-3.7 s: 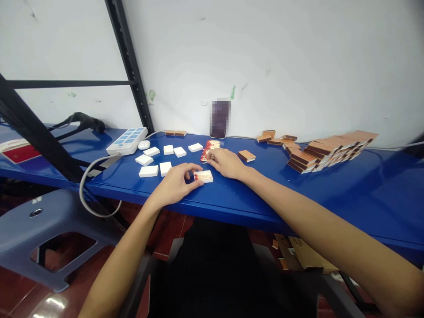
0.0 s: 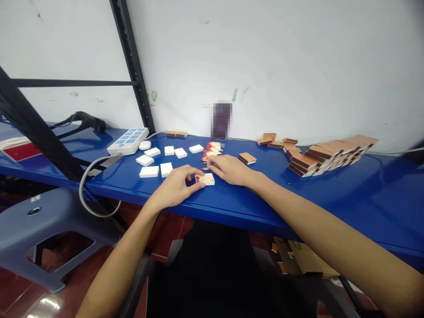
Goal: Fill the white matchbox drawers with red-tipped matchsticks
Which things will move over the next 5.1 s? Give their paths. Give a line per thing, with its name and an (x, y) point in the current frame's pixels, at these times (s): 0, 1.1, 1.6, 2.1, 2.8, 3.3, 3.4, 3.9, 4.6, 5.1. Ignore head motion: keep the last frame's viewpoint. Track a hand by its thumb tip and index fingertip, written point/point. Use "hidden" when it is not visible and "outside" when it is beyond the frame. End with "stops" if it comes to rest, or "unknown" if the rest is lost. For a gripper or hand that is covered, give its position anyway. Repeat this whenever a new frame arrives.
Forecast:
left hand: (205, 183)/(205, 176) (204, 184)/(203, 166) (204, 184)/(203, 166) (205, 182)/(204, 178) stops
right hand: (210, 166)/(209, 169) (212, 170)/(215, 175) (212, 168)/(213, 171) (216, 158)/(215, 161) (211, 164)/(209, 166) (218, 162)/(217, 165) (219, 162)/(217, 164) (217, 165)/(215, 168) (214, 165)/(214, 168) (211, 168)/(211, 169)

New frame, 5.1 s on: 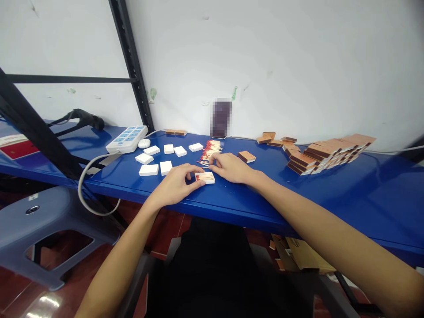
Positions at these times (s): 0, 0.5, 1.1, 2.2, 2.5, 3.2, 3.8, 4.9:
left hand: (206, 180)/(205, 174) (203, 180)/(203, 165) (205, 184)/(205, 164) (207, 183)/(211, 178) (206, 183)/(209, 170) (202, 179)/(201, 162) (205, 181)/(209, 174) (205, 183)/(208, 175)

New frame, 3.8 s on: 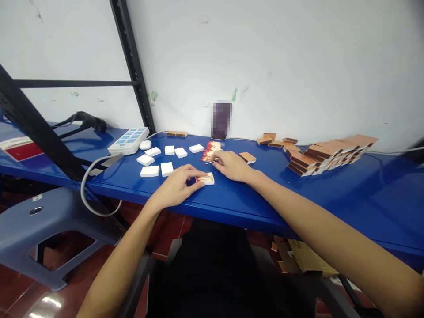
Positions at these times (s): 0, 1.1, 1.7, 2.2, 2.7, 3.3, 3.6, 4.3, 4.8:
left hand: (205, 182)/(210, 175) (205, 184)/(209, 176) (205, 183)/(209, 175) (206, 183)/(209, 176) (201, 179)/(201, 162) (204, 182)/(203, 166) (204, 182)/(205, 173) (205, 182)/(206, 174) (202, 180)/(202, 173)
right hand: (215, 162)/(212, 163) (214, 162)/(211, 164) (215, 163)/(214, 165) (215, 163)/(215, 167) (210, 167)/(212, 171) (218, 162)/(216, 163) (220, 162)/(219, 164) (218, 162)/(219, 165) (208, 172)/(211, 176)

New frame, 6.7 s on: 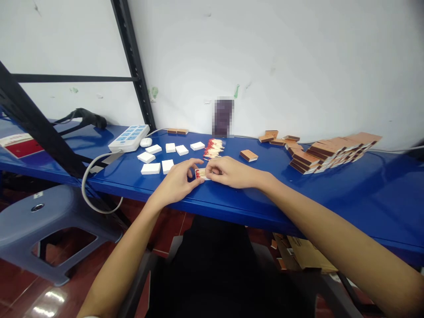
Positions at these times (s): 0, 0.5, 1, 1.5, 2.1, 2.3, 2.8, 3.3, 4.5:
orange matchbox sleeve: (249, 155) (233, 163) (213, 172) (209, 177) (225, 157) (286, 144) (306, 153) hidden hidden
left hand: (204, 179)/(205, 165) (204, 178)/(205, 169) (204, 178)/(205, 167) (207, 183)/(209, 164) (207, 183)/(207, 161) (208, 182)/(207, 164) (208, 179)/(208, 168) (182, 165)/(180, 158) (188, 168)/(187, 163)
right hand: (209, 177)/(212, 180) (236, 152)/(238, 145) (219, 179)/(216, 170) (213, 182)/(210, 173) (227, 165)/(226, 161) (280, 149)/(281, 144) (302, 154)/(306, 152) (256, 139)/(260, 132) (245, 142)/(251, 139)

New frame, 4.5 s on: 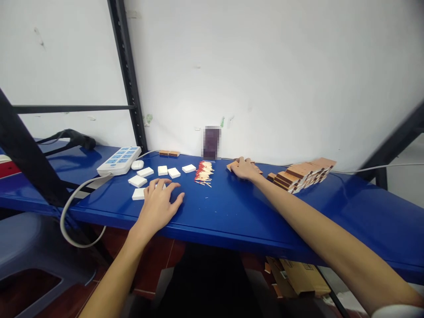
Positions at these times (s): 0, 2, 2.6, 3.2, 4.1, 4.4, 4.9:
white matchbox drawer: (159, 188) hidden hidden (202, 212) (199, 204) stops
orange matchbox sleeve: (235, 167) (237, 185) stops
left hand: (182, 192)/(181, 187) (296, 197)/(281, 216) unknown
right hand: (233, 165)/(238, 162) outside (192, 181)/(196, 189) (204, 180)/(205, 182) (204, 184)/(205, 191) (209, 184)/(211, 187) (211, 182)/(212, 187)

